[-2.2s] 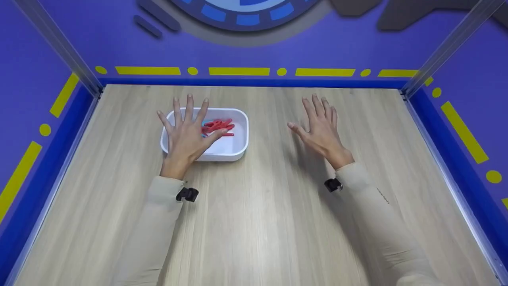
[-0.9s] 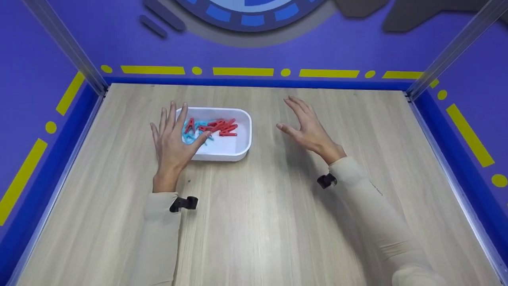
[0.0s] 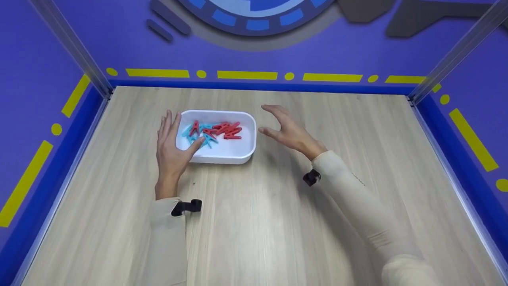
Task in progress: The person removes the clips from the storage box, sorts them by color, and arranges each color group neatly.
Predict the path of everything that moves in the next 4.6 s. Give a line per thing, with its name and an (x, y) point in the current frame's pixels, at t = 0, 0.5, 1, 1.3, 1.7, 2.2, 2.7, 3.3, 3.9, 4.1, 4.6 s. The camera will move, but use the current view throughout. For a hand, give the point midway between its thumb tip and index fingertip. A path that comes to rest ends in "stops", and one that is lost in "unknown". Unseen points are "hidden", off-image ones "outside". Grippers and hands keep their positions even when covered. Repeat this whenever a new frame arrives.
left hand: (195, 129) (191, 130) (189, 132) (187, 133) (188, 136) stops
right hand: (264, 121) (253, 125) (245, 129) (240, 131) (237, 134) (236, 135) (236, 137) (237, 138) (238, 139) stops

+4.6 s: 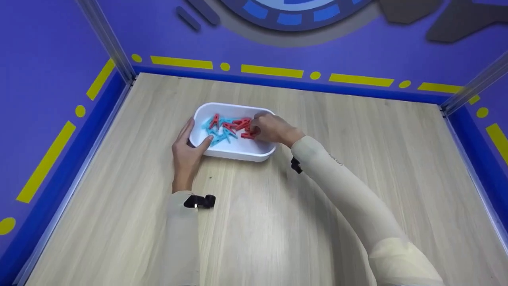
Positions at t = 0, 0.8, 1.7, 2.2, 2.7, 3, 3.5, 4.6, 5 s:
red clothes clip: (249, 135) (252, 127) (270, 111) (289, 112) (297, 116) (303, 118) (303, 124) stops
right hand: (256, 139) (255, 132) (278, 119) (294, 120) (301, 124) (307, 126) (307, 132) stops

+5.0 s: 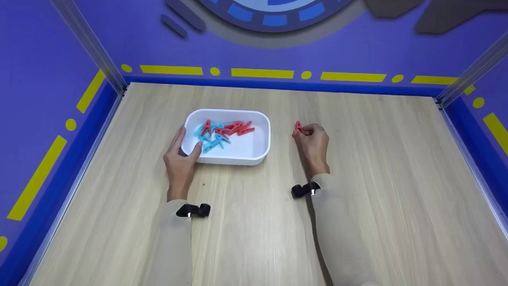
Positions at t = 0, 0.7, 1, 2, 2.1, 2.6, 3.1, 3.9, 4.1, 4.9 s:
right hand: (302, 134) (302, 134) (302, 132) (289, 127) (285, 125) (269, 126) (255, 131) (249, 133) (249, 134) (248, 140)

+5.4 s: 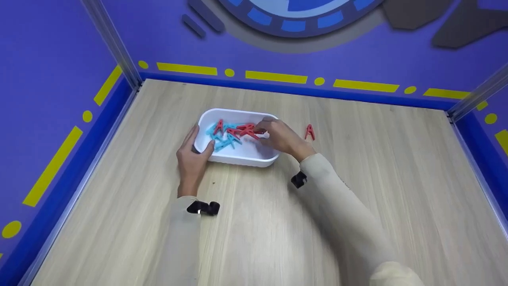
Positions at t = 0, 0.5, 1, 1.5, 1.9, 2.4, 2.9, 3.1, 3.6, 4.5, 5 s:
red clothes clip: (251, 133) (256, 130) (272, 126) (281, 126) (296, 123) (312, 123) (322, 127) (325, 128) (330, 131) stops
right hand: (259, 140) (263, 137) (278, 134) (287, 133) (300, 131) (316, 131) (325, 135) (328, 136) (333, 138) stops

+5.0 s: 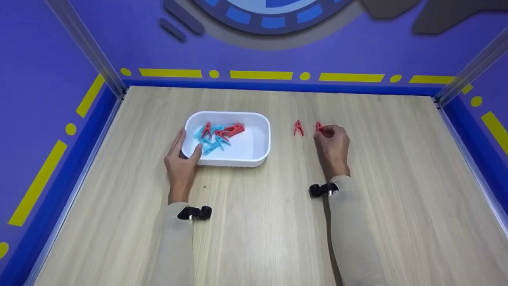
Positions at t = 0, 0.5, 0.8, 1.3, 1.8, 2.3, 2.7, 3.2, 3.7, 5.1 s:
red clothes clip: (236, 130) (236, 130) (236, 130) (236, 130) (236, 130) (236, 130) (233, 130) (232, 128) (235, 122) (294, 108)
right hand: (322, 134) (322, 131) (300, 129) (269, 127) (247, 133) (238, 133) (233, 135) (232, 134) (234, 129) (295, 112)

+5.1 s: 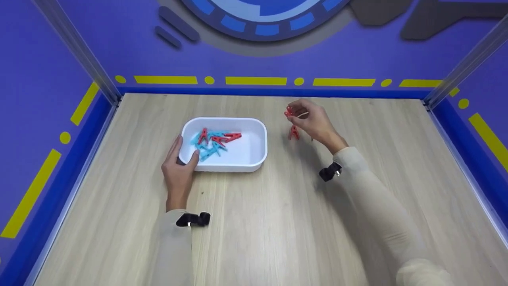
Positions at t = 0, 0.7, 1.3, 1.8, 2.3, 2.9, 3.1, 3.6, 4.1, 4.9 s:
red clothes clip: (290, 113) (323, 118) (332, 128) (331, 131) (326, 131) (323, 130) (326, 130) (332, 131) stops
right hand: (291, 116) (325, 122) (334, 131) (334, 132) (335, 136) (330, 133) (332, 134) (335, 138) stops

